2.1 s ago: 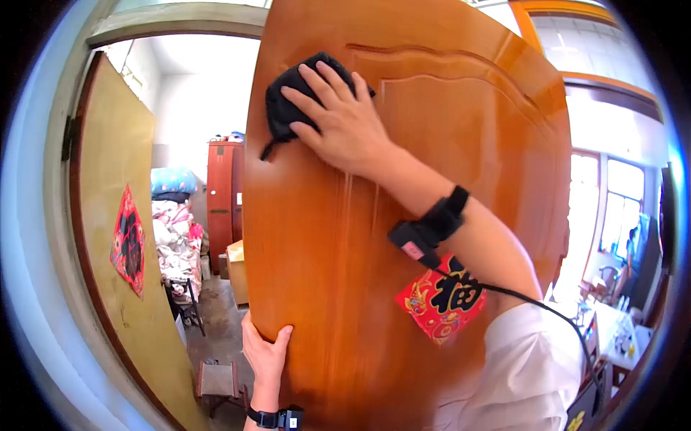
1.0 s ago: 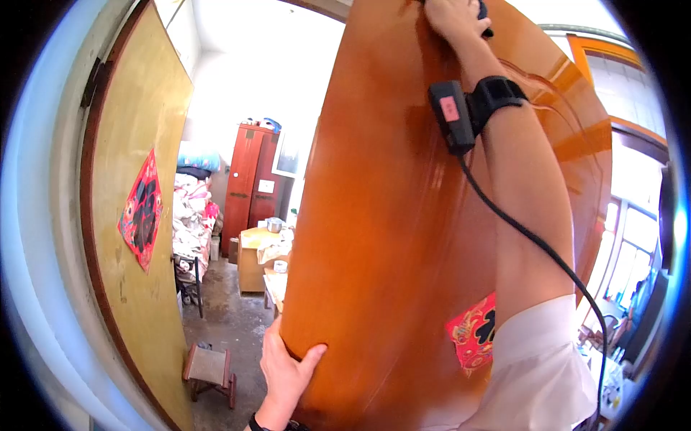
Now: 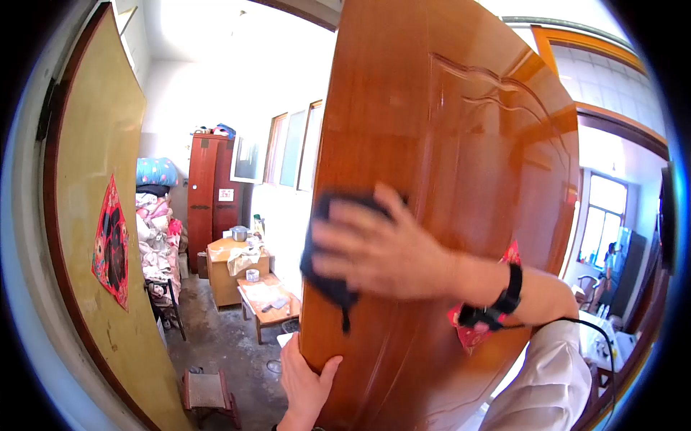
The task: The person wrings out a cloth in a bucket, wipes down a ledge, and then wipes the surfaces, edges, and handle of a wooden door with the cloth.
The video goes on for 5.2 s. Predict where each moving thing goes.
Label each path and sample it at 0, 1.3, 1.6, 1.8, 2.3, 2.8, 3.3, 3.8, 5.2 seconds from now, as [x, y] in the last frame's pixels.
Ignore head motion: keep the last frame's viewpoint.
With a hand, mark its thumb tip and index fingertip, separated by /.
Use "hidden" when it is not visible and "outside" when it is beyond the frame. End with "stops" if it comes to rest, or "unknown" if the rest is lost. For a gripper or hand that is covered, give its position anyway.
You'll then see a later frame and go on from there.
black and pink cleaning cloth: [343, 244] hidden [559, 173] [552, 232] [554, 204] [531, 222] [565, 230] [530, 316] [571, 216]
glossy brown wooden door: [443, 242] hidden [427, 268] [416, 283] [425, 277] [439, 276] [417, 269] [403, 276] [401, 273]

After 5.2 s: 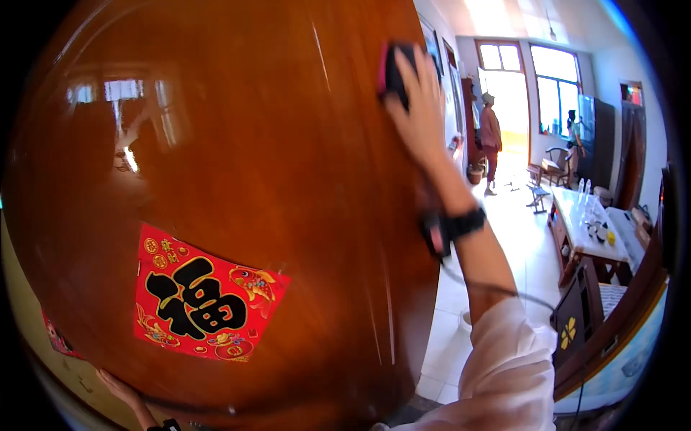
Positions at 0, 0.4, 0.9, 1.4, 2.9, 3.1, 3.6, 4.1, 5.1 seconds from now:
black and pink cleaning cloth: [406, 73] [400, 261] [280, 102] [317, 81] [53, 284] [78, 184] [156, 133] [110, 336] [94, 285]
glossy brown wooden door: [232, 242] [231, 238] [229, 241] [225, 249] [152, 277] [163, 273] [169, 288] [169, 298] [144, 304]
left hand: [102, 373]/[98, 365] [104, 371]/[98, 365] [102, 369]/[97, 363] [102, 372]/[98, 366] [106, 366]/[100, 356] [107, 364]/[103, 355] [106, 361]/[102, 354] [109, 357]/[104, 350] [112, 355]/[105, 349]
right hand: [386, 106]/[399, 63] [385, 281]/[384, 258] [269, 149]/[257, 105] [303, 103]/[304, 62] [66, 302]/[44, 284] [95, 226]/[71, 190] [145, 170]/[141, 125] [126, 360]/[103, 343] [109, 309]/[86, 288]

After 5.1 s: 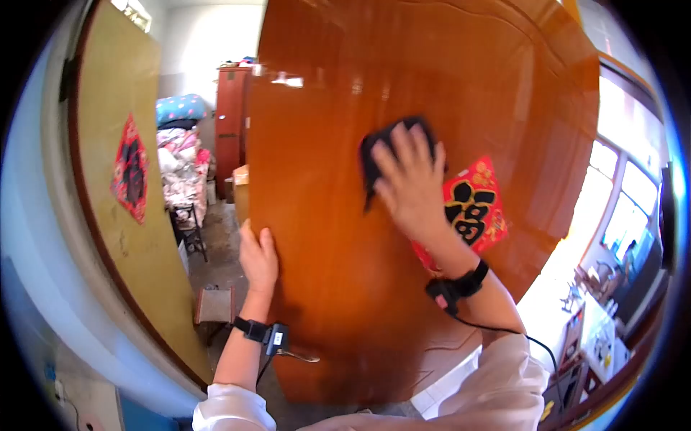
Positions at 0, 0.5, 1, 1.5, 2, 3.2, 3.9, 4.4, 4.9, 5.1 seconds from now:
black and pink cleaning cloth: [397, 154] [307, 78] outside [285, 276] [357, 142] [366, 186] [291, 329] [214, 174] [257, 61] outside
glossy brown wooden door: [416, 199] [394, 178] [387, 179] [394, 207] [364, 272] [376, 254] [329, 227] [398, 207] [412, 174] [409, 181]
left hand: [264, 230]/[251, 219] [262, 233]/[250, 218] [227, 234]/[237, 218] [222, 230]/[251, 215] [235, 228]/[266, 222] [235, 225]/[275, 232] [281, 344]/[276, 314] [214, 187]/[210, 167] [253, 63]/[252, 42] outside
right hand: [384, 184]/[382, 149] [305, 115]/[297, 82] [306, 17]/outside [294, 293]/[271, 280] [345, 158]/[341, 146] [336, 212]/[349, 183] [309, 329]/[309, 317] [306, 366]/[311, 357] [289, 371]/[297, 360] [291, 374]/[298, 362]

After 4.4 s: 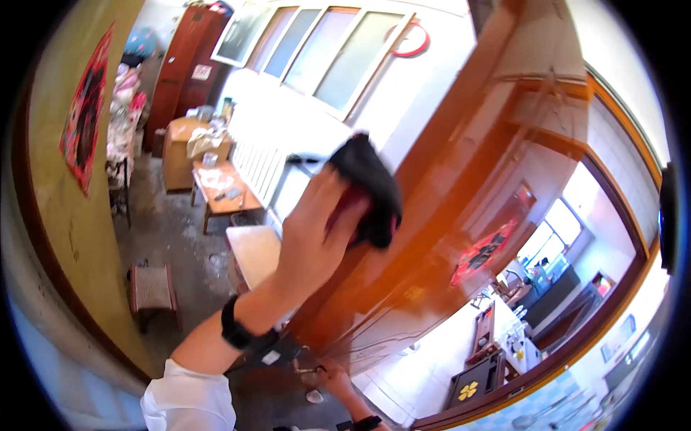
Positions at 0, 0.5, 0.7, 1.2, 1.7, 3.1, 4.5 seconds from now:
black and pink cleaning cloth: [365, 192] [480, 94] [515, 35] [280, 323] [348, 276] [262, 360] [263, 369]
glossy brown wooden door: [443, 232] [465, 211] [457, 214] [433, 242] [399, 302] [340, 329] [347, 321]
left hand: [358, 210]/[355, 178] [488, 102]/[474, 61] [533, 5]/outside [290, 337]/[288, 328] [333, 298]/[328, 264] [263, 371]/[264, 362] [269, 382]/[268, 372]

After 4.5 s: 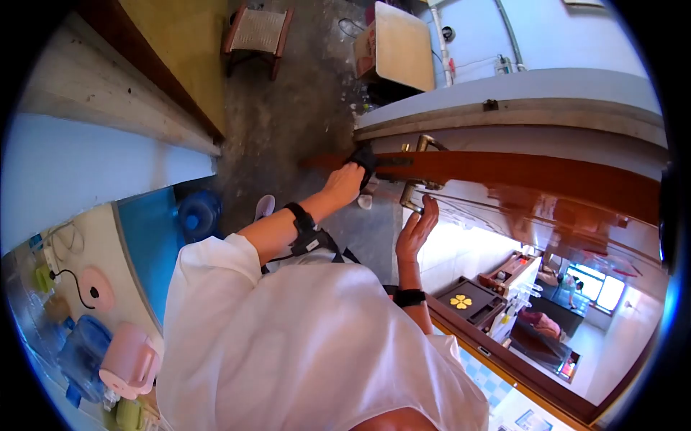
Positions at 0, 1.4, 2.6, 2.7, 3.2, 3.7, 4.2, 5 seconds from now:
black and pink cleaning cloth: [363, 165] [395, 155] [350, 185] [348, 193] [431, 219] [401, 207] [369, 235] [401, 200]
glossy brown wooden door: [513, 194] [521, 191] [543, 208] [530, 218] [530, 218] [519, 204] [494, 189] [517, 201]
left hand: [361, 184]/[367, 171] [376, 176]/[400, 149] [352, 187]/[358, 170] [356, 197]/[363, 180] [442, 178]/[452, 138] [472, 182]/[462, 140] [369, 226]/[367, 217] [409, 203]/[402, 188]
right hand: [418, 212]/[426, 198] [418, 210]/[427, 196] [424, 216]/[440, 203] [416, 231]/[435, 218] [431, 233]/[441, 219] [409, 221]/[403, 208] [374, 238]/[374, 234] [422, 222]/[431, 206]

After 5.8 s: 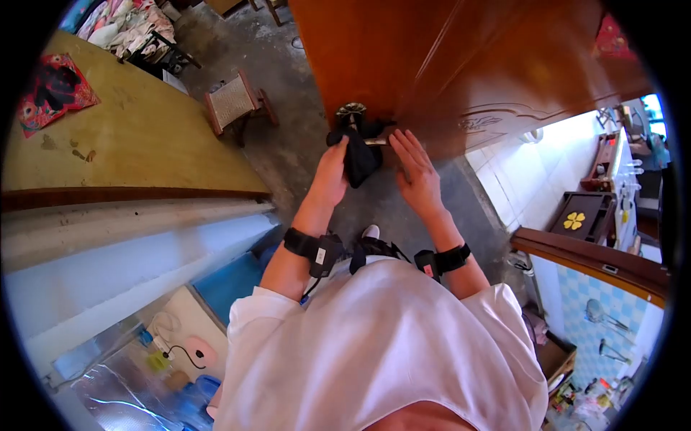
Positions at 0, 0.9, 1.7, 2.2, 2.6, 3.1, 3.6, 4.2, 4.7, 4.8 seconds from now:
black and pink cleaning cloth: [357, 152] [357, 148] [363, 142] [334, 139] [381, 195] [344, 152] [427, 201] [460, 93] [536, 107] [528, 103]
glossy brown wooden door: [448, 65] [438, 68] [424, 59] [419, 54] [401, 58] [410, 37] [406, 15] outside outside outside
left hand: [339, 135]/[357, 137] [339, 134]/[356, 131] [337, 123]/[362, 117] [352, 124]/[324, 137] [366, 184]/[360, 202] [337, 76]/[305, 41] [334, 89]/[313, 48] [309, 92]/[292, 77] [296, 90]/[284, 81] [300, 90]/[290, 80]
right hand: [408, 172]/[394, 137] [404, 171]/[396, 136] [404, 168]/[400, 133] [408, 166]/[404, 136] [383, 207]/[387, 173] [352, 140]/[364, 133] [432, 198]/[426, 199] [434, 104]/[467, 85] [524, 106]/[542, 107] [515, 105]/[540, 101]

